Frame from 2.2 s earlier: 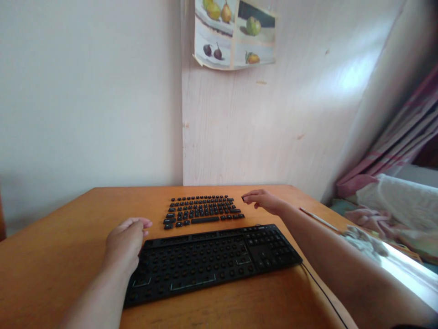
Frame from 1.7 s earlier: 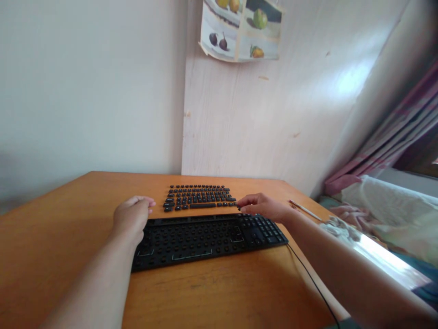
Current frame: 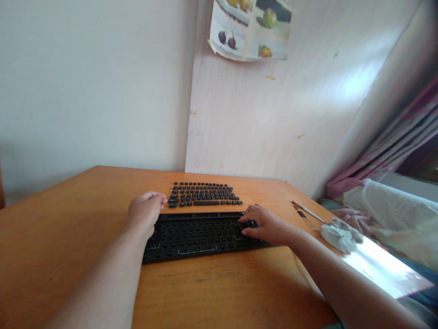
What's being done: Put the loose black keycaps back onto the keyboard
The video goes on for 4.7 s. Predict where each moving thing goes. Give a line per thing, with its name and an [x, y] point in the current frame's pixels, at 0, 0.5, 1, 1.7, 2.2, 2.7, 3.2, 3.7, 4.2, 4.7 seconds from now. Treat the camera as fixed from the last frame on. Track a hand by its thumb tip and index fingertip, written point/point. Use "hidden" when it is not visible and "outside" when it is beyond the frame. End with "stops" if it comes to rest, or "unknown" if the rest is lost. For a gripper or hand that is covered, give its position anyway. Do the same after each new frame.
right hand: [245, 234]/[240, 224] [245, 234]/[239, 225] [243, 233]/[239, 226] [248, 228]/[242, 222] [252, 229]/[243, 230] [252, 229]/[242, 228] [248, 231]/[241, 221] [246, 233]/[241, 223] [245, 233]/[241, 223] [253, 224]/[244, 221]

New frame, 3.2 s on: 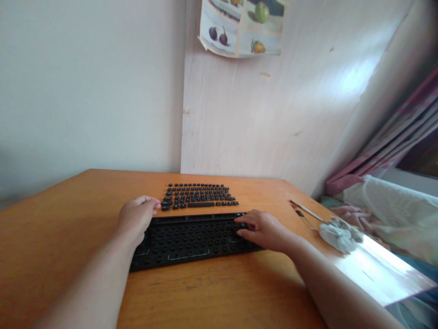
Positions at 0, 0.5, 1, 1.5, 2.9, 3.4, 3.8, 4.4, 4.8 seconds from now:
right hand: [242, 233]/[235, 223] [241, 235]/[236, 225] [240, 235]/[236, 225] [247, 226]/[239, 223] stops

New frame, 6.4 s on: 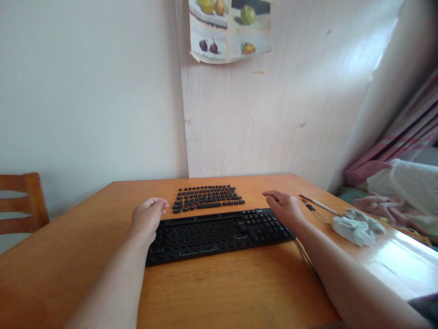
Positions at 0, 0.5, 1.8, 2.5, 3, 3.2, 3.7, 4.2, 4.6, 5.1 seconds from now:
left hand: [164, 205]/[167, 203] [170, 205]/[173, 204] [173, 206]/[176, 205] [176, 205]/[180, 205] [189, 213]/[193, 211] [191, 216]/[196, 213] [193, 217]/[198, 217] stops
right hand: [270, 197]/[264, 196] [268, 200]/[262, 197] [253, 227]/[243, 229] [263, 203]/[256, 203] [263, 203]/[257, 202] [263, 203]/[256, 202] [266, 199]/[260, 197] stops

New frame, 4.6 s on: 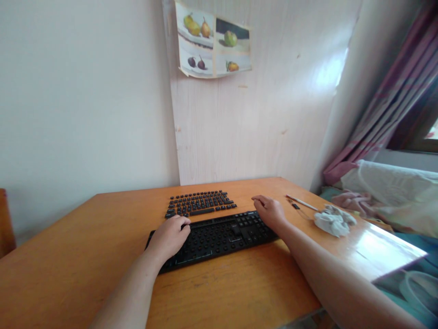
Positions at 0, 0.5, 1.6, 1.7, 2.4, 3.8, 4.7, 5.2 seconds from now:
right hand: [257, 202]/[252, 200] [257, 202]/[252, 200] [256, 203]/[251, 202] [256, 203]/[251, 202] [256, 203]/[251, 202] [235, 192]/[234, 193] [227, 194]/[226, 193] [227, 195]/[227, 195]

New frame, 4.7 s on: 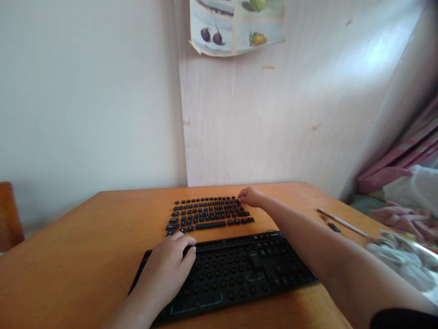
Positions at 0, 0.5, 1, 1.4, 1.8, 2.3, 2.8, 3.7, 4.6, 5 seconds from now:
small black keycap: [237, 201] [238, 201] [243, 203] [250, 206] [254, 209] [248, 236] [250, 250] [249, 252] stops
right hand: [241, 201]/[239, 199] [241, 202]/[241, 201] [246, 204]/[247, 204] [254, 207]/[255, 208] [258, 210]/[259, 211] [256, 234]/[253, 235] [257, 247]/[253, 246] [255, 249]/[254, 251] [254, 245]/[251, 248] [255, 245]/[253, 247]

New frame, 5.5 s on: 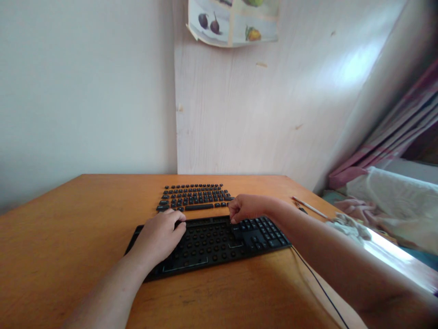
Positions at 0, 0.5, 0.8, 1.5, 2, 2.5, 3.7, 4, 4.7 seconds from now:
right hand: [236, 224]/[236, 221] [237, 223]/[236, 220] [236, 221]/[235, 219] [240, 216]/[233, 209] [238, 219]/[231, 214] [237, 218]/[231, 215] [238, 217]/[233, 215] [242, 216]/[237, 215] [243, 222]/[240, 224]

